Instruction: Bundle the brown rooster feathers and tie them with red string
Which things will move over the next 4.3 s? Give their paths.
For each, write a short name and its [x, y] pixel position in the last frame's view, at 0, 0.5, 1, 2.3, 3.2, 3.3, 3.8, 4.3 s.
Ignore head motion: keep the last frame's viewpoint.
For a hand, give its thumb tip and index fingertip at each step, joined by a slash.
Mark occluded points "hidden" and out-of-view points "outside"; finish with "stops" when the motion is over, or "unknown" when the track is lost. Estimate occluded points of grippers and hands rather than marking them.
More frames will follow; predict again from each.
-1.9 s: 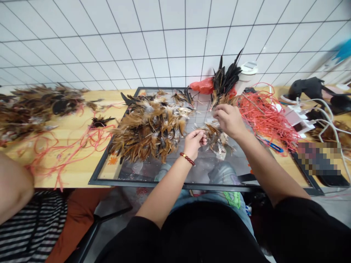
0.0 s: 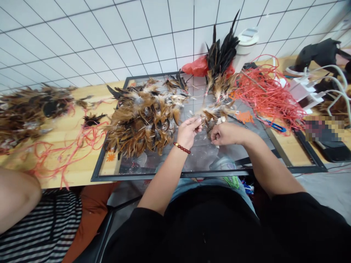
small bunch of brown feathers: [202, 115] [203, 116] [203, 117] [182, 112] [199, 114] [192, 112] [191, 113] [202, 116]
left hand: [202, 120]/[199, 119] [205, 121]/[206, 123] [210, 123]/[209, 126] [188, 113]/[189, 115] [204, 119]/[203, 123] [199, 115]/[198, 119] [199, 116]/[198, 119] [207, 121]/[206, 125]
right hand: [214, 144]/[215, 143] [208, 117]/[213, 120] [206, 119]/[208, 121] [205, 120]/[201, 121] [215, 114]/[211, 111] [216, 116]/[210, 116] [210, 115]/[216, 117] [204, 124]/[211, 125]

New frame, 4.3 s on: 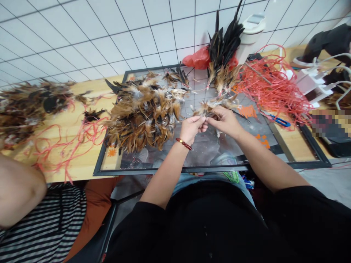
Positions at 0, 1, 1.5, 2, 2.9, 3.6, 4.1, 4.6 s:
right hand: [205, 119]/[212, 120] [214, 119]/[210, 121] [219, 122]/[215, 124] [217, 117]/[213, 118] [216, 115]/[212, 115] [210, 113]/[214, 112] [209, 114]/[213, 111] [208, 116]/[212, 113]

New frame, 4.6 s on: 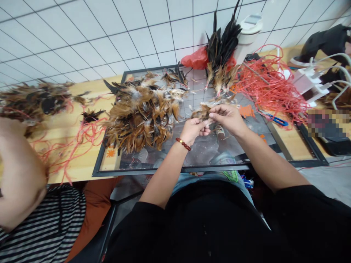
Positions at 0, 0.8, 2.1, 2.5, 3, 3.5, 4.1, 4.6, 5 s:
small bunch of brown feathers: [202, 113] [205, 114] [188, 107] [194, 107] [192, 106] [196, 108] [201, 110] [190, 106] [196, 108]
left hand: [211, 120]/[208, 124] [211, 121]/[215, 125] [193, 109]/[194, 110] [202, 113]/[201, 115] [200, 113]/[199, 114] [202, 115]/[202, 117] [207, 119]/[208, 121] [196, 111]/[197, 113] [203, 113]/[203, 115]
right hand: [206, 116]/[210, 113] [211, 119]/[212, 119] [210, 133]/[210, 133] [211, 114]/[214, 118] [215, 127]/[216, 128] [208, 115]/[211, 112] [206, 117]/[208, 117] [205, 119]/[205, 119] [204, 119]/[206, 115]

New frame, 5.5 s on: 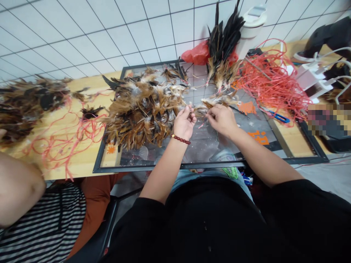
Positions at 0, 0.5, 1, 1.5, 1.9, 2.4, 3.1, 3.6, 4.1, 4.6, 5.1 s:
small bunch of brown feathers: [185, 103] [195, 102] [195, 101] [185, 102] [184, 100] [201, 106] [207, 107] [190, 101] [200, 102] [201, 103] [204, 105]
left hand: [190, 105]/[191, 107] [204, 109]/[202, 113] [204, 108]/[203, 110] [191, 105]/[193, 105] [192, 105]/[193, 106] [207, 112]/[206, 114] [209, 114]/[209, 117] [196, 107]/[196, 109] [202, 111]/[202, 116] [204, 110]/[204, 116] [206, 113]/[205, 118]
right hand: [207, 115]/[207, 117] [203, 114]/[207, 116] [211, 108]/[214, 111] [209, 114]/[212, 117] [212, 107]/[219, 111] [221, 97]/[225, 104] [215, 104]/[218, 105] [210, 119]/[209, 121] [211, 115]/[210, 117] stops

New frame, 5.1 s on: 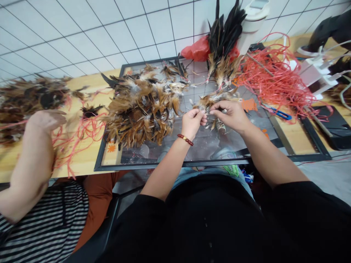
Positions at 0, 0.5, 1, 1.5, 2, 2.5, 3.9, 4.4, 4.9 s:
small bunch of brown feathers: [204, 102] [207, 104] [193, 98] [204, 104] [207, 105] [198, 101] [210, 105] [191, 99] [202, 102]
left hand: [206, 110]/[205, 115] [212, 110]/[209, 118] [199, 104]/[200, 109] [208, 112]/[206, 117] [210, 114]/[208, 119] [202, 110]/[203, 113] [215, 114]/[212, 120] [197, 103]/[198, 109] [207, 108]/[208, 113]
right hand: [211, 112]/[209, 114] [213, 107]/[213, 104] [211, 127]/[210, 128] [209, 117]/[206, 113] [212, 113]/[209, 105] [211, 118]/[208, 120] [213, 113]/[217, 112] [231, 123]/[235, 119] [212, 106]/[219, 108]

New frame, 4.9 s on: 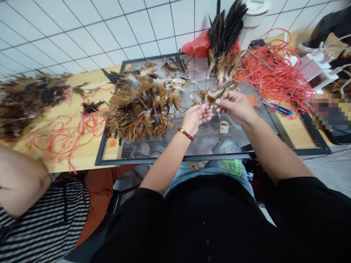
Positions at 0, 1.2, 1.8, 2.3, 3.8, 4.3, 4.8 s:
small bunch of brown feathers: [203, 97] [185, 92] [174, 95] [169, 91] [179, 90] [183, 91] [182, 88]
left hand: [208, 103]/[208, 108] [190, 95]/[191, 100] [178, 96]/[182, 99] [172, 95]/[176, 99] [186, 95]/[187, 99] [192, 98]/[193, 101] [190, 95]/[191, 100]
right hand: [213, 100]/[220, 103] [225, 99]/[222, 98] [205, 102]/[204, 102] [206, 102]/[203, 102] [202, 102]/[200, 101] [201, 93]/[205, 100] [198, 95]/[198, 96]

